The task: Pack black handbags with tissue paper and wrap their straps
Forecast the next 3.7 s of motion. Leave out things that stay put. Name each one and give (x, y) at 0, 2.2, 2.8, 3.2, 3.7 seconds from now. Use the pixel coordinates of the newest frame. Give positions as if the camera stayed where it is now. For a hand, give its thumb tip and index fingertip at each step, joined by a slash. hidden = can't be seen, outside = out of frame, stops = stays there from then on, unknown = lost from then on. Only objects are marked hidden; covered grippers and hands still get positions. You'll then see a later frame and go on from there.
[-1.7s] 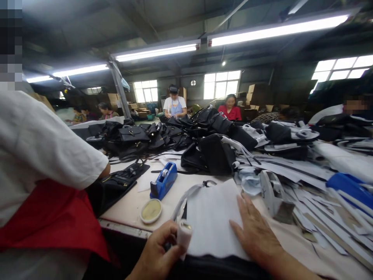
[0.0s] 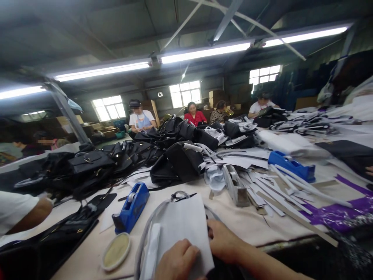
black handbag: (184, 261) outside stops
white tissue paper sheet: (182, 227) (188, 254) (181, 263) (164, 246) (164, 246)
plastic-wrapped handbag strap: (213, 216) (212, 223) (210, 238) (182, 223) (178, 226)
left hand: (198, 276)/(198, 254) (194, 232)/(195, 220) (192, 225)/(196, 234) (187, 239)/(196, 245) (161, 202)/(172, 201)

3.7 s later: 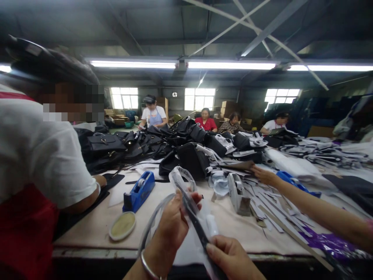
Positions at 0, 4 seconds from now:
plastic-wrapped handbag strap: (191, 210) (209, 200)
left hand: (182, 186)/(189, 188) (223, 230)/(225, 244)
right hand: (206, 247)/(209, 261) (216, 225)/(216, 242)

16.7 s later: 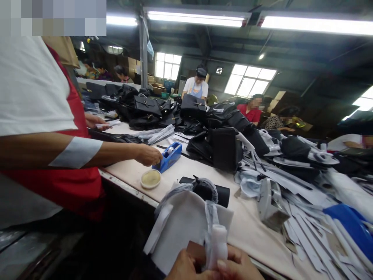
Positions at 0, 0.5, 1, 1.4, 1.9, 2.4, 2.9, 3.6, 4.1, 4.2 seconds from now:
black handbag: (186, 241) (186, 241) (186, 239) (183, 240) (180, 244) (178, 245) (176, 246) (181, 246) (183, 238) (183, 237)
plastic-wrapped handbag strap: (214, 232) (215, 231) (217, 232) (213, 205) (212, 206) (212, 206) (212, 206) (213, 206) (210, 231) (210, 230)
white and brown paper strip: (198, 253) (208, 249) (212, 255) (219, 263) (228, 272) (226, 271) (225, 270) (222, 266) (210, 255) (211, 254)
left hand: (225, 271)/outside (220, 261)/(214, 278) (219, 262)/(211, 277) (223, 267)/(219, 273) (221, 264)/(220, 271) (216, 269)/(213, 277) (218, 257)/(219, 264) (216, 274)/(207, 276) (210, 263)/(206, 279) (210, 265)/(207, 279)

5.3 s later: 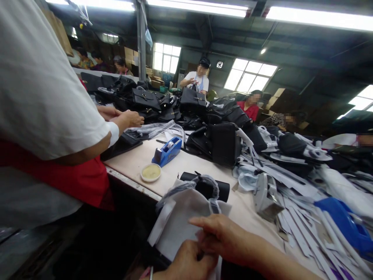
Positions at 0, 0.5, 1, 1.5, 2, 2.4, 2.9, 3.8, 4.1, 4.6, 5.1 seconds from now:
black handbag: (182, 237) (182, 238) (182, 239) (182, 238) (183, 237) (186, 236) (190, 238) (192, 233) stops
plastic-wrapped handbag strap: (214, 208) (214, 205) (214, 205) (214, 206) (214, 209) (211, 226) (212, 229) (214, 228) (213, 228) (209, 226) (209, 227)
left hand: (214, 255)/(209, 265) (218, 255)/(216, 266) (219, 255)/(217, 265) (216, 254)/(210, 269) (212, 255)/(215, 268) (211, 250)/(215, 263) (216, 262)/(219, 264) (220, 250)/(218, 260) (218, 254)/(219, 258) (213, 243)/(213, 263) (210, 241)/(219, 265)
right hand: (208, 245)/(192, 230) (207, 248)/(207, 243) (209, 250)/(209, 249) (213, 248)/(214, 250) (202, 251)/(205, 252) (215, 258)/(205, 248) (215, 254)/(217, 246) (218, 248)/(222, 262) (218, 250)/(222, 263) (214, 249)/(220, 261) (212, 253)/(216, 259)

